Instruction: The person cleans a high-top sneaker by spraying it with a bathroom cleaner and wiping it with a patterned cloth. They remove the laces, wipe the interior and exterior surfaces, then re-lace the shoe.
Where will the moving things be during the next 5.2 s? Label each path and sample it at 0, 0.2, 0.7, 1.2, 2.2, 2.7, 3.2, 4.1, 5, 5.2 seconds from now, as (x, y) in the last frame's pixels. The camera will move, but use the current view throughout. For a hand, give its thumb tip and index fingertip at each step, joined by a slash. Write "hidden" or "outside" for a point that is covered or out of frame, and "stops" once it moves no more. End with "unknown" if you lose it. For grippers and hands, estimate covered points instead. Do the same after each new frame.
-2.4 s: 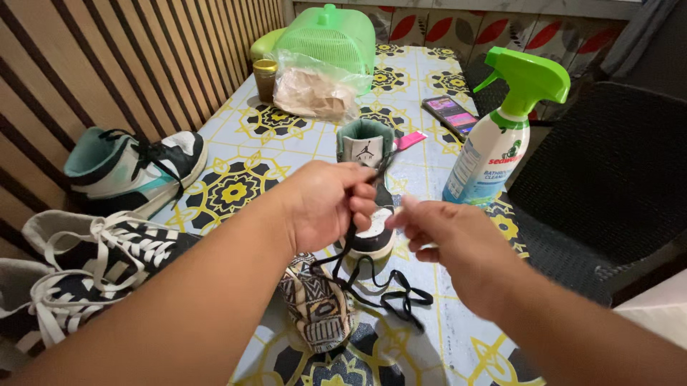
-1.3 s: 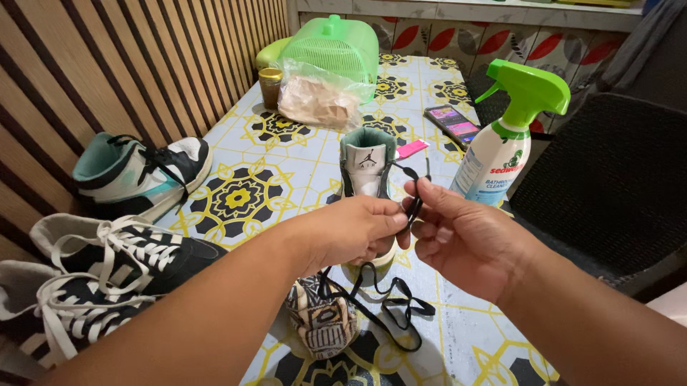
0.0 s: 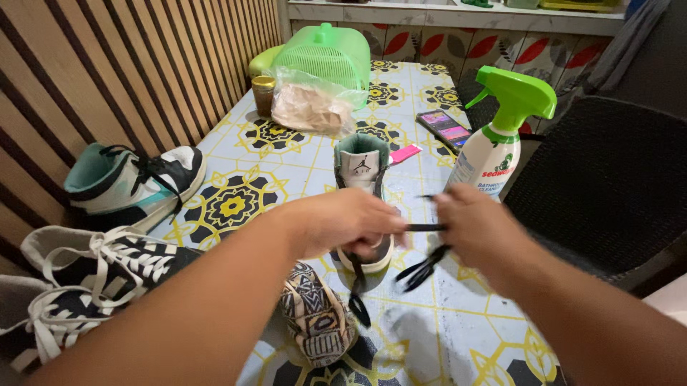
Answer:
black shoelace: (419, 228) (442, 212) (439, 221) (416, 267) (379, 310) (375, 304) (372, 299) (373, 294) stops
white, black and teal high-top sneaker: (363, 191) (363, 191) (363, 191) (363, 191) (363, 191) (363, 191) (363, 191) (356, 188) (344, 194) (348, 196)
left hand: (402, 222)/(387, 236) (348, 206)/(342, 225) (321, 212)/(307, 217) (334, 243)/(325, 224) (272, 169)/(280, 177) (338, 213)/(328, 207) (348, 219)/(334, 211) (341, 213)/(339, 216) (318, 203)/(324, 211) (324, 212)/(329, 222)
right hand: (439, 211)/(437, 213) (518, 191)/(516, 208) (522, 207)/(521, 220) (476, 192)/(471, 203) (489, 191)/(482, 205) (429, 212)/(424, 217) (377, 209)/(379, 214) (353, 212)/(355, 214) (374, 234)/(378, 228) (389, 225)/(383, 205)

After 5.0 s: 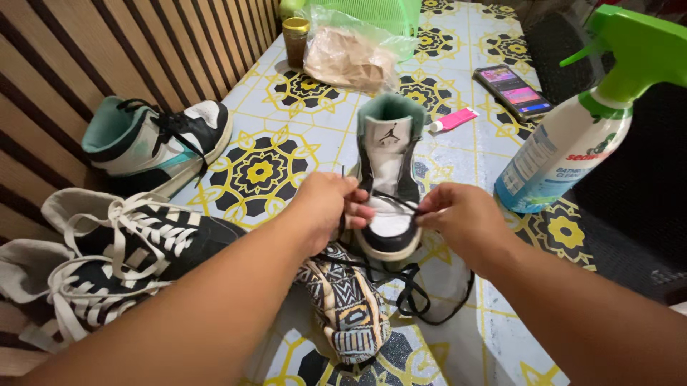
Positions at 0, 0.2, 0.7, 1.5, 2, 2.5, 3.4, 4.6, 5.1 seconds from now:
black shoelace: (410, 287) (408, 287) (407, 287) (411, 293) (362, 205) (388, 260) (379, 251) (474, 238) (407, 205)
white, black and teal high-top sneaker: (389, 177) (392, 178) (389, 179) (446, 195) (448, 196) (450, 194) (437, 197) (436, 208) (436, 208)
left hand: (354, 179)/(360, 188) (360, 189)/(365, 201) (378, 197)/(364, 198) (409, 189)/(406, 188) (231, 88)/(234, 91) (414, 207)/(403, 213) (352, 130)/(342, 145) (444, 168)/(444, 151) (318, 194)/(302, 202)
right hand: (417, 221)/(422, 213) (437, 213)/(431, 189) (414, 210)/(417, 197) (422, 201)/(419, 168) (423, 219)/(421, 191) (431, 231)/(447, 235) (437, 250)/(460, 239) (503, 217)/(507, 232) (533, 214)/(532, 240)

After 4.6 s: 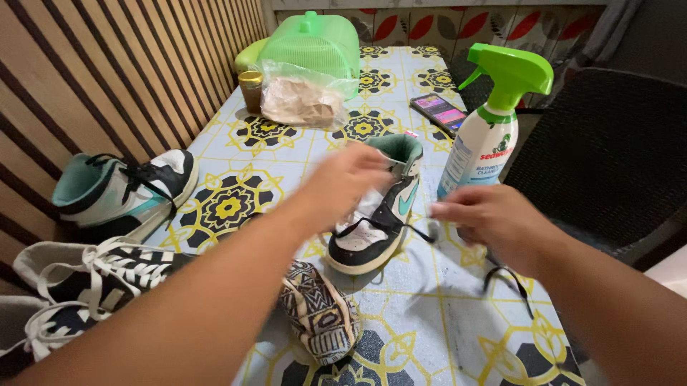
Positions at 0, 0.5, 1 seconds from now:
black shoelace: (419, 232) (362, 214) (339, 246)
left hand: (383, 176)/(382, 163) (284, 217)/(270, 227) (402, 166)/(390, 194)
right hand: (437, 210)/(444, 223) (462, 205)/(467, 228) (393, 177)/(381, 187)

